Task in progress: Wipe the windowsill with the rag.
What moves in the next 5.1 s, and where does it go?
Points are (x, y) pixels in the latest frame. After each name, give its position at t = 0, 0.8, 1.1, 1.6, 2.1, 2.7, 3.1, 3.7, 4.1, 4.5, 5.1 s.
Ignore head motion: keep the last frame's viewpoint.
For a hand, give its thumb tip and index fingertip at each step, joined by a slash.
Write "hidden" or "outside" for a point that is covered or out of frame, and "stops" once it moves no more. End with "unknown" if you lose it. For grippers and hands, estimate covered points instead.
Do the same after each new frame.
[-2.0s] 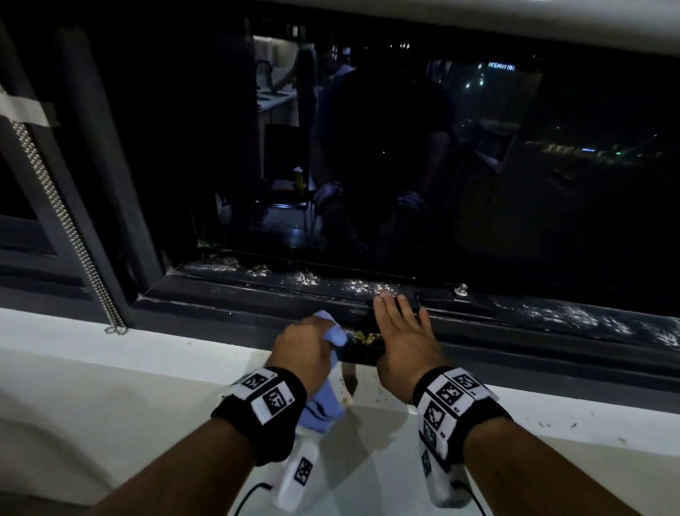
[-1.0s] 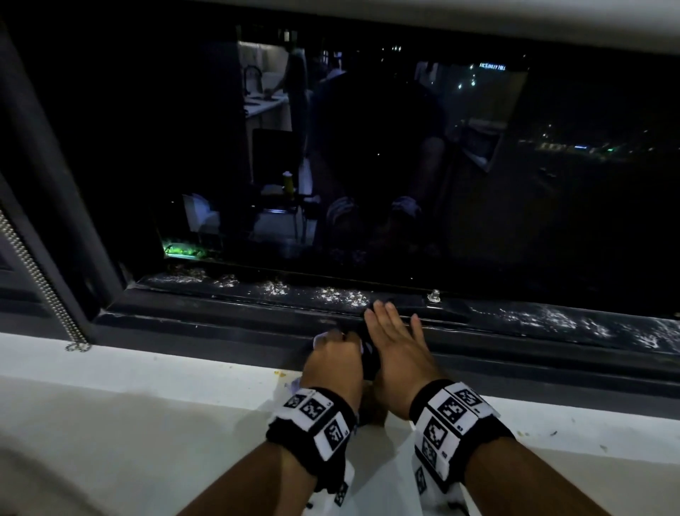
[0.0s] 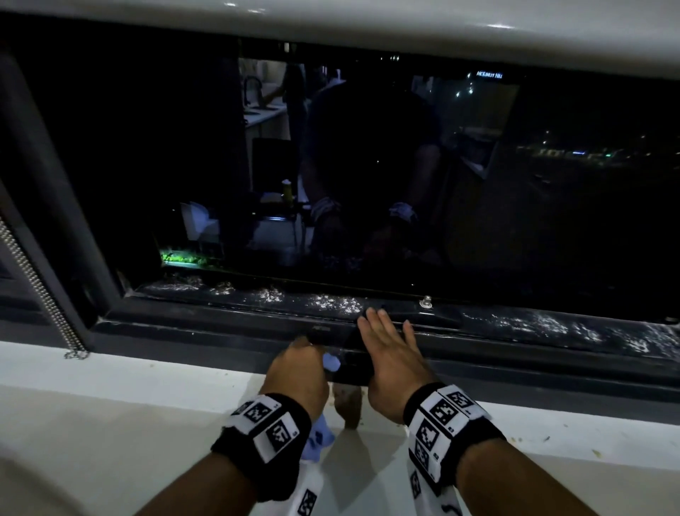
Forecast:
light blue rag: (325, 399) (344, 376) (348, 373) (283, 385) (325, 355) (279, 348) (323, 393) (334, 389) (321, 422) (218, 367) (125, 294)
left hand: (321, 365)/(338, 353) (343, 383)/(358, 366) (346, 374)/(357, 360) (280, 359)/(294, 349) (310, 358)/(323, 343) (276, 361)/(292, 338) (326, 366)/(340, 356) (332, 366)/(340, 352) (326, 374)/(331, 357) (222, 332)/(227, 314) (181, 272)/(186, 265)
right hand: (364, 377)/(360, 310) (350, 383)/(359, 309) (356, 383)/(360, 310) (379, 379)/(361, 309) (376, 379)/(359, 310) (380, 378)/(358, 309) (369, 382)/(358, 310) (363, 383)/(360, 309) (372, 380)/(360, 308) (362, 365)/(358, 309) (248, 310)/(265, 269)

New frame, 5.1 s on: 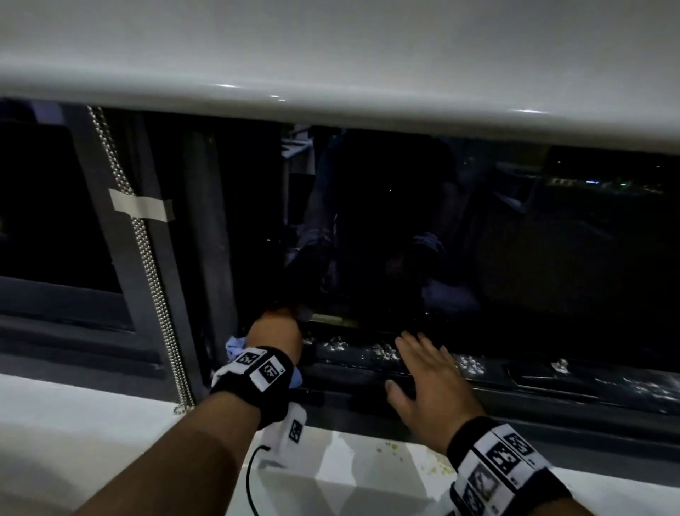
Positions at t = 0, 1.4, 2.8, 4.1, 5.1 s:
light blue rag: (238, 348) (253, 336) (246, 321) (279, 341) (333, 341)
left hand: (291, 325)/(290, 317) (320, 304)/(314, 301) (312, 303)/(308, 290) (338, 331)/(337, 325) (396, 312)/(397, 307)
right hand: (386, 375)/(394, 329) (463, 378)/(478, 343) (457, 372)/(480, 345) stops

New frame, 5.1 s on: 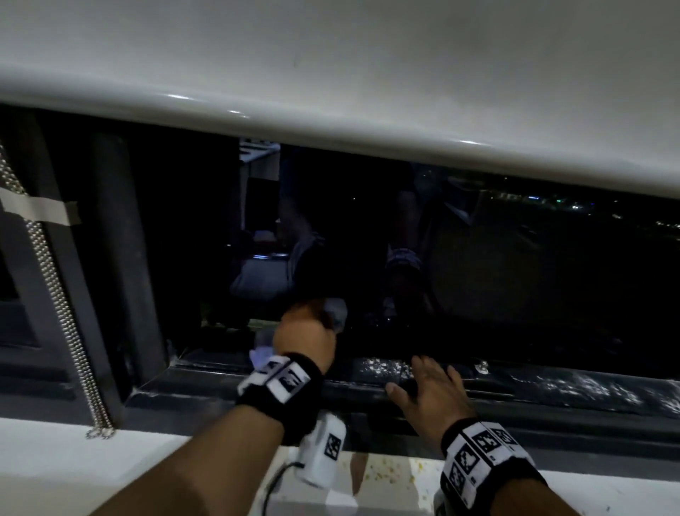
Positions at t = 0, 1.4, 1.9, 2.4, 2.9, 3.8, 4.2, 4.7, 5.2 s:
light blue rag: (266, 351) (337, 366) (337, 356) (389, 336) (372, 347) (418, 359) (398, 342) (406, 354) (425, 392)
left hand: (330, 319)/(333, 315) (373, 387)/(387, 384) (396, 353)/(400, 355) (392, 330)/(385, 329) (374, 334)/(372, 331) (423, 353)/(425, 354) (398, 327)/(394, 327) (409, 336)/(403, 331) (430, 373)/(433, 368)
right hand: (388, 378)/(412, 348) (412, 385)/(426, 343) (411, 384)/(427, 342) (410, 384)/(428, 343) (412, 389)/(428, 341) (443, 388)/(441, 349) stops

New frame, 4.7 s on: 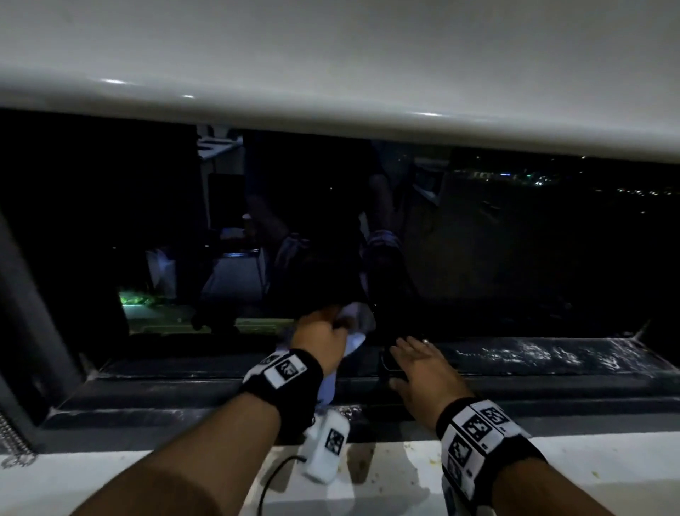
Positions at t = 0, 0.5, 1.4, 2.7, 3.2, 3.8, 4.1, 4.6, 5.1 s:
light blue rag: (346, 340) (363, 377) (394, 459) (605, 437) outside (628, 330) (641, 365) (611, 341) (605, 337)
left hand: (348, 322)/(344, 318) (367, 358)/(372, 352) (383, 404)/(389, 389) (598, 402)/(588, 413) (615, 402)/(597, 392) (572, 421)/(564, 395) (570, 427)/(566, 401) (571, 428)/(570, 404) (567, 428)/(565, 401)
right hand: (386, 371)/(384, 333) (387, 372)/(386, 333) (458, 421)/(447, 392) (595, 416)/(587, 403) outside (647, 342)/(624, 332) (650, 366)/(626, 368) (622, 344)/(617, 346) (625, 338)/(619, 340)

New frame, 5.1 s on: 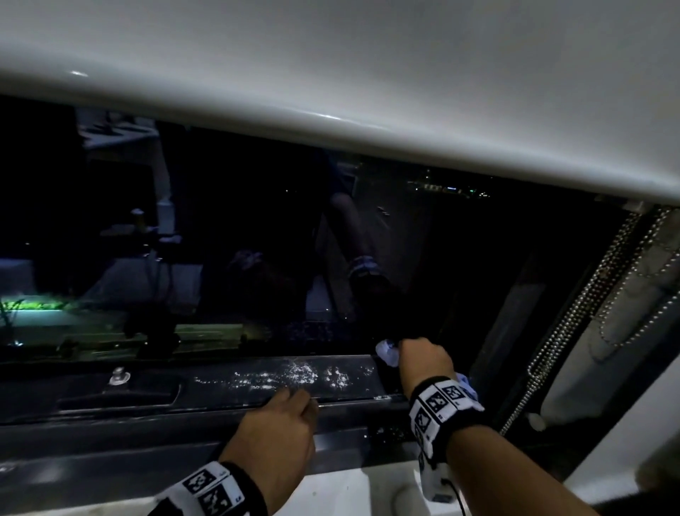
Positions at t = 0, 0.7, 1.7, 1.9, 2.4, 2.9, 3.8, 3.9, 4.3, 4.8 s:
light blue rag: (390, 353) (390, 379) (401, 384) (368, 408) (395, 405) (377, 393) (315, 356) (299, 359) (322, 412) (290, 416)
left hand: (298, 470)/(304, 435) (302, 475)/(308, 439) (309, 442)/(313, 410) (296, 486)/(303, 446) (293, 468)/(307, 436) (284, 433)/(301, 413) (237, 472)/(246, 450) (234, 475)/(246, 450) (230, 483)/(246, 453) (231, 468)/(249, 439)
right hand: (405, 355)/(406, 355) (391, 378)/(373, 372) (413, 399)/(389, 378) (386, 416)/(363, 405) (402, 406)/(376, 392) (394, 404)/(367, 395) (338, 356)/(334, 354) (323, 360)/(318, 358) (339, 407)/(320, 410) (306, 411)/(285, 413)

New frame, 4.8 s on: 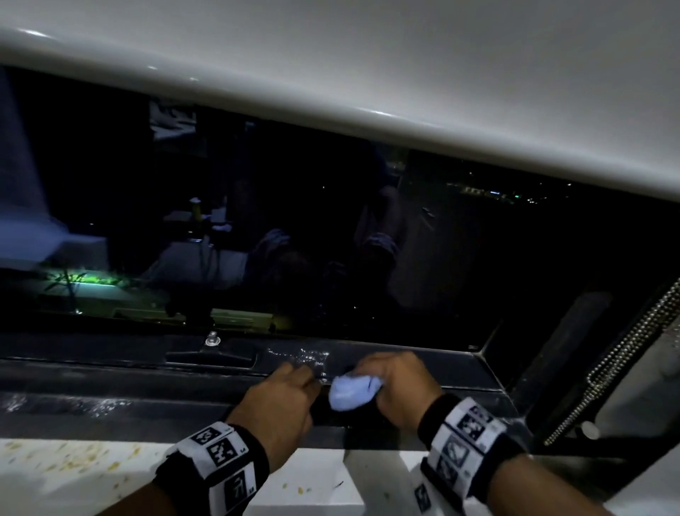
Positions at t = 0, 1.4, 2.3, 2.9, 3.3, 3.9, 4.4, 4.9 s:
light blue rag: (355, 392) (278, 344) (280, 361) (282, 383) (289, 376) (277, 386) (289, 379) (349, 418)
left hand: (300, 430)/(316, 408) (257, 417)/(255, 418) (241, 410)/(248, 412) (224, 384)/(240, 369) (227, 387)/(254, 366) (215, 405)/(247, 395) (219, 418)/(247, 397) (270, 409)/(266, 392)
right hand: (370, 388)/(349, 388) (282, 343)/(283, 338) (298, 364)/(281, 355) (303, 405)/(285, 392) (305, 412)/(286, 392) (291, 427)/(279, 399) (311, 402)/(297, 385) (379, 449)/(351, 423)

